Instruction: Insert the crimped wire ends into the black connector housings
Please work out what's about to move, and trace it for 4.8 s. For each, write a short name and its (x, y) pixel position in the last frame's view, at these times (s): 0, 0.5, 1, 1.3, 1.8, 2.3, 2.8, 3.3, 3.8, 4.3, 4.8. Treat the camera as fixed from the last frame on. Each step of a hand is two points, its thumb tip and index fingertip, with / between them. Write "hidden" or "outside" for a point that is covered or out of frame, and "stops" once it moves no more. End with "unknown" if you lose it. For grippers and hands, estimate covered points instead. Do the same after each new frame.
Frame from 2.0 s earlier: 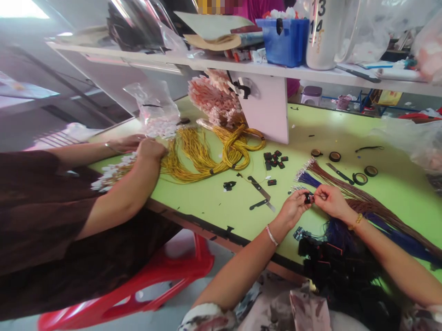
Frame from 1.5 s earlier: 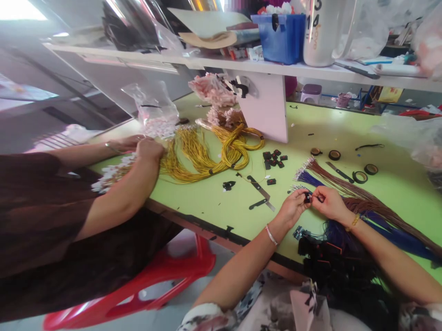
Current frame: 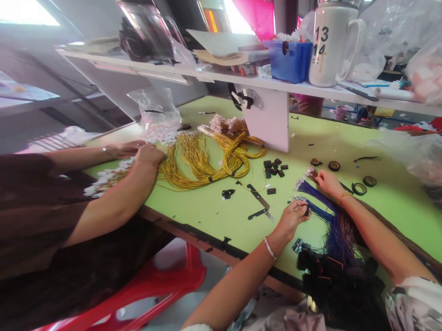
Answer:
black connector housing: (271, 191) (271, 191) (271, 191) (271, 191) (271, 191) (271, 191) (284, 196) (297, 202) (303, 205) stops
brown crimped wire: (316, 177) (312, 174) (315, 206) (315, 207) (313, 209) hidden hidden hidden hidden hidden hidden
blue crimped wire: hidden hidden hidden hidden hidden hidden hidden (308, 204) (310, 206) (309, 207) (318, 219)
left hand: (309, 206)/(307, 206) (309, 207)/(308, 205) (308, 207)/(307, 204) (308, 207)/(307, 204) (310, 208)/(308, 207) (367, 301)/(369, 272) (274, 195)/(279, 191) (300, 198)/(299, 195) (303, 202)/(304, 198) (308, 206)/(305, 203) (306, 205)/(303, 203)
right hand: (317, 177)/(318, 180) (312, 178)/(312, 181) (315, 208)/(317, 211) (314, 208)/(317, 212) (314, 211)/(315, 215) (313, 209)/(313, 212) (307, 218)/(309, 218) (311, 210)/(311, 212) (312, 210)/(314, 213) (309, 210)/(312, 215) (312, 191)/(313, 193)

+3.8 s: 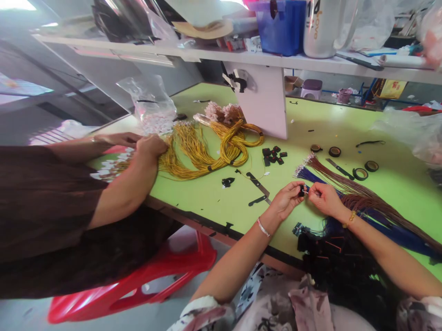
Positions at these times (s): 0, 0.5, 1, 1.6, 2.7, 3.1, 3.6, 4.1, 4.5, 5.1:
blue crimped wire: (309, 192) (308, 193) (317, 204) (316, 203) hidden hidden hidden hidden hidden hidden
purple crimped wire: hidden hidden hidden (315, 169) (310, 192) (309, 194) (307, 194) hidden hidden hidden
brown crimped wire: hidden hidden hidden hidden hidden hidden hidden (313, 165) (305, 163) (309, 189)
right hand: (311, 195)/(313, 199) (308, 196)/(311, 200) (312, 177)/(312, 180) (317, 172)/(318, 174) (310, 195)/(312, 197) (309, 196)/(310, 198) (307, 197)/(308, 199) (313, 168)/(315, 171) (307, 166)/(307, 169) (309, 191)/(310, 194)

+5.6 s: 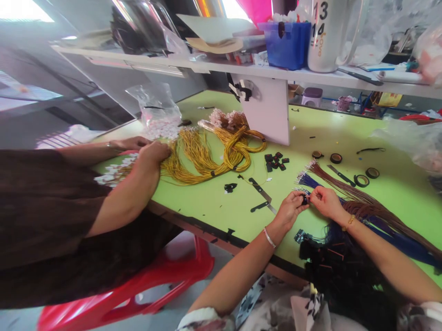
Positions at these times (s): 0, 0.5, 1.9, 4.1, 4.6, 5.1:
left hand: (305, 197)/(303, 195) (306, 197)/(304, 196) (326, 205)/(331, 194) (422, 302)/outside outside outside
right hand: (312, 197)/(315, 202) (309, 198)/(312, 204) (375, 260)/(370, 245) unknown

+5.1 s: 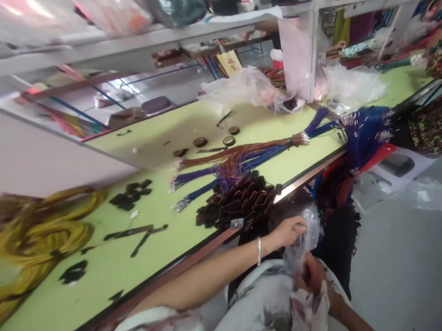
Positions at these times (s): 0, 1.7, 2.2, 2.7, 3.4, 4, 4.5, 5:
small crumpled clear plastic bag: (304, 239) (301, 284) (297, 210) (292, 205) hidden hidden hidden hidden
clear plastic bag with white label: (289, 101) (289, 101) (289, 101) hidden hidden hidden hidden (286, 77)
left hand: (308, 230)/(307, 226) (297, 286)/(303, 288) (297, 303)/(306, 286) (281, 301)/(290, 282) (206, 218)/(207, 201) (215, 226)/(210, 204) (201, 235)/(192, 204) (188, 212)/(180, 193)

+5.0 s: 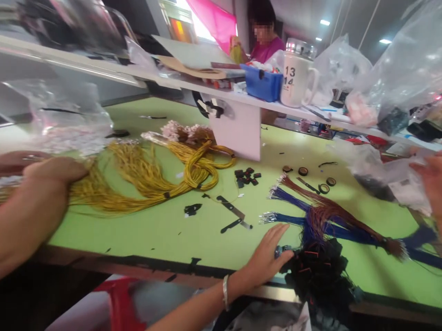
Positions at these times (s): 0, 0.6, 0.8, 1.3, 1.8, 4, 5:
clear plastic bag with white label: (404, 182) (250, 194) (234, 192) (238, 189) (240, 181) (260, 168) hidden
batch of loose black connector housings: hidden (230, 208) (210, 201) (216, 198) (228, 189) (246, 202) (244, 224)
left hand: (289, 252)/(290, 225) (212, 192)/(219, 190) (198, 175)/(203, 172) (207, 154)/(210, 149) (211, 165)/(210, 150) (260, 152)/(255, 128) (258, 198)/(266, 184)
right hand: (420, 155)/(432, 157) (272, 160)/(279, 157) (259, 168)/(265, 167) (267, 168)/(268, 174) (231, 166)/(232, 170) (257, 176)/(255, 179) unknown

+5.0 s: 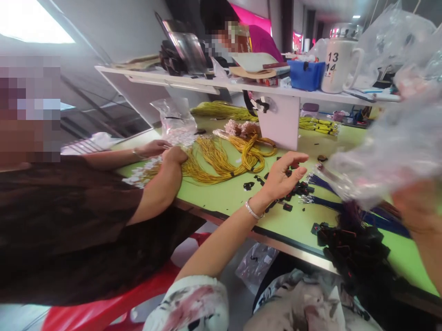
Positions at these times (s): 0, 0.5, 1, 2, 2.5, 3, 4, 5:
black connector housing: hidden hidden hidden (303, 192) (313, 192) (314, 195) (311, 194) (314, 192)
batch of loose black connector housings: (294, 190) (294, 190) (280, 174) (280, 178) stops
left hand: (305, 170)/(309, 161) (306, 197)/(315, 196) (291, 189)/(297, 186) (304, 193)/(304, 188) (314, 193)/(313, 186) (314, 194)/(314, 188) (315, 196)/(312, 192) (315, 192)/(314, 188)

